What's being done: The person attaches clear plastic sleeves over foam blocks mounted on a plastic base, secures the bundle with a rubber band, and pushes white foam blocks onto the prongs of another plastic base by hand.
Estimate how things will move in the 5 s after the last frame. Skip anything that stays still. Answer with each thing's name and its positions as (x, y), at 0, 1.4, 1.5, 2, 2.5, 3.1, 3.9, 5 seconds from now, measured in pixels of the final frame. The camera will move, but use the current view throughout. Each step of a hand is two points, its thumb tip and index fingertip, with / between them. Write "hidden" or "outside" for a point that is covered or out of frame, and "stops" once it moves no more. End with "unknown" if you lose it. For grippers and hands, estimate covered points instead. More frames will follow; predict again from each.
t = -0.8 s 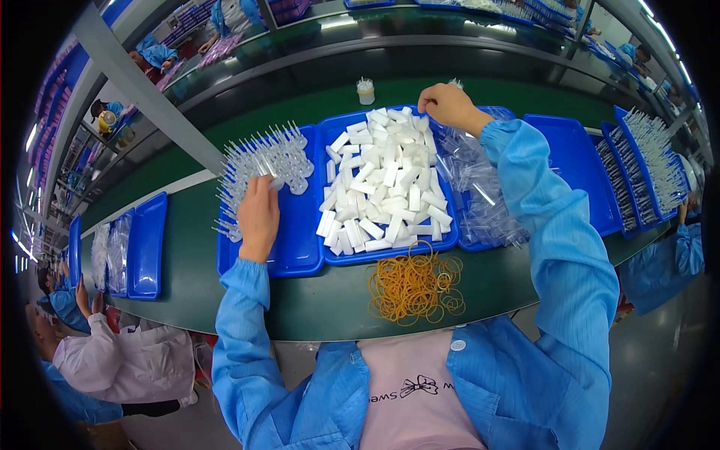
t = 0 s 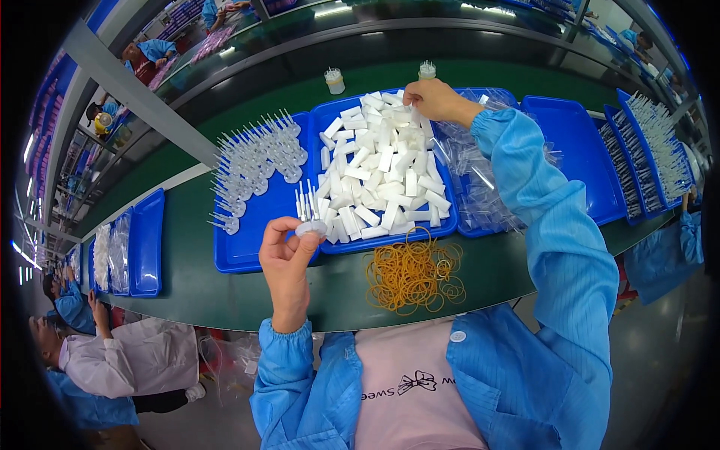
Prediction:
clear plastic base with prongs: (309, 226) (387, 266) (388, 267) (392, 265) (398, 262) (377, 259) (409, 258) (411, 261)
white foam block: hidden (439, 200) (436, 203) (423, 230) (415, 244) (389, 237) (425, 237) (424, 242)
left hand: (313, 233)/(298, 223) (383, 268)/(379, 261) (385, 269)/(384, 259) (393, 272)/(393, 252) (396, 268)/(391, 247) (376, 267)/(368, 246) (399, 262)/(407, 246) (400, 269)/(412, 250)
right hand: (415, 106)/(406, 103) (451, 183)/(431, 178) (448, 187)/(429, 183) (435, 207)/(417, 191) (428, 222)/(415, 211) (435, 205)/(433, 184) (446, 171)/(430, 166) (435, 185)/(431, 191)

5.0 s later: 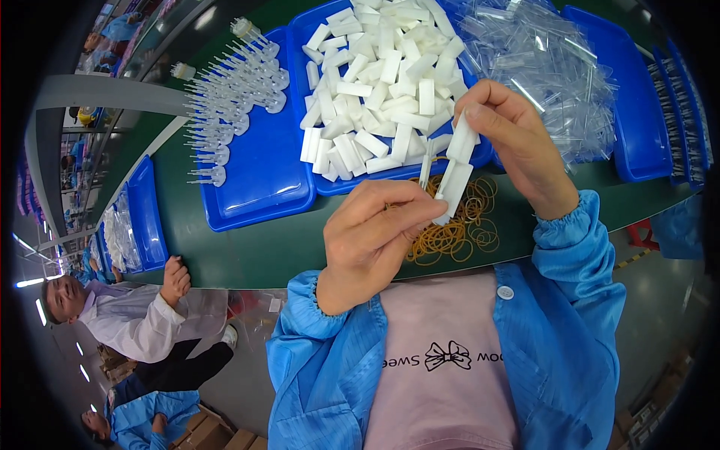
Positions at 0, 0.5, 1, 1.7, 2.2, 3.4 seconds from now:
clear plastic base with prongs: (434, 215) (437, 221) (428, 215) (423, 216) (412, 212) (384, 229)
white foam block: (453, 188) (460, 195) (462, 194) (459, 206) (439, 206) (413, 236)
white foam block: (462, 137) (449, 169) (450, 173) (447, 187) (432, 188) (403, 218)
left hand: (420, 223)/(436, 201) (419, 228)/(435, 205) (424, 217)/(391, 171) (423, 225)/(391, 167) (406, 212)/(405, 188) (381, 222)/(374, 201)
right hand: (469, 107)/(462, 114) (463, 139)/(452, 138) (468, 152)/(448, 132) (463, 199)/(444, 180) (457, 205)/(432, 177) (424, 239)/(404, 217)

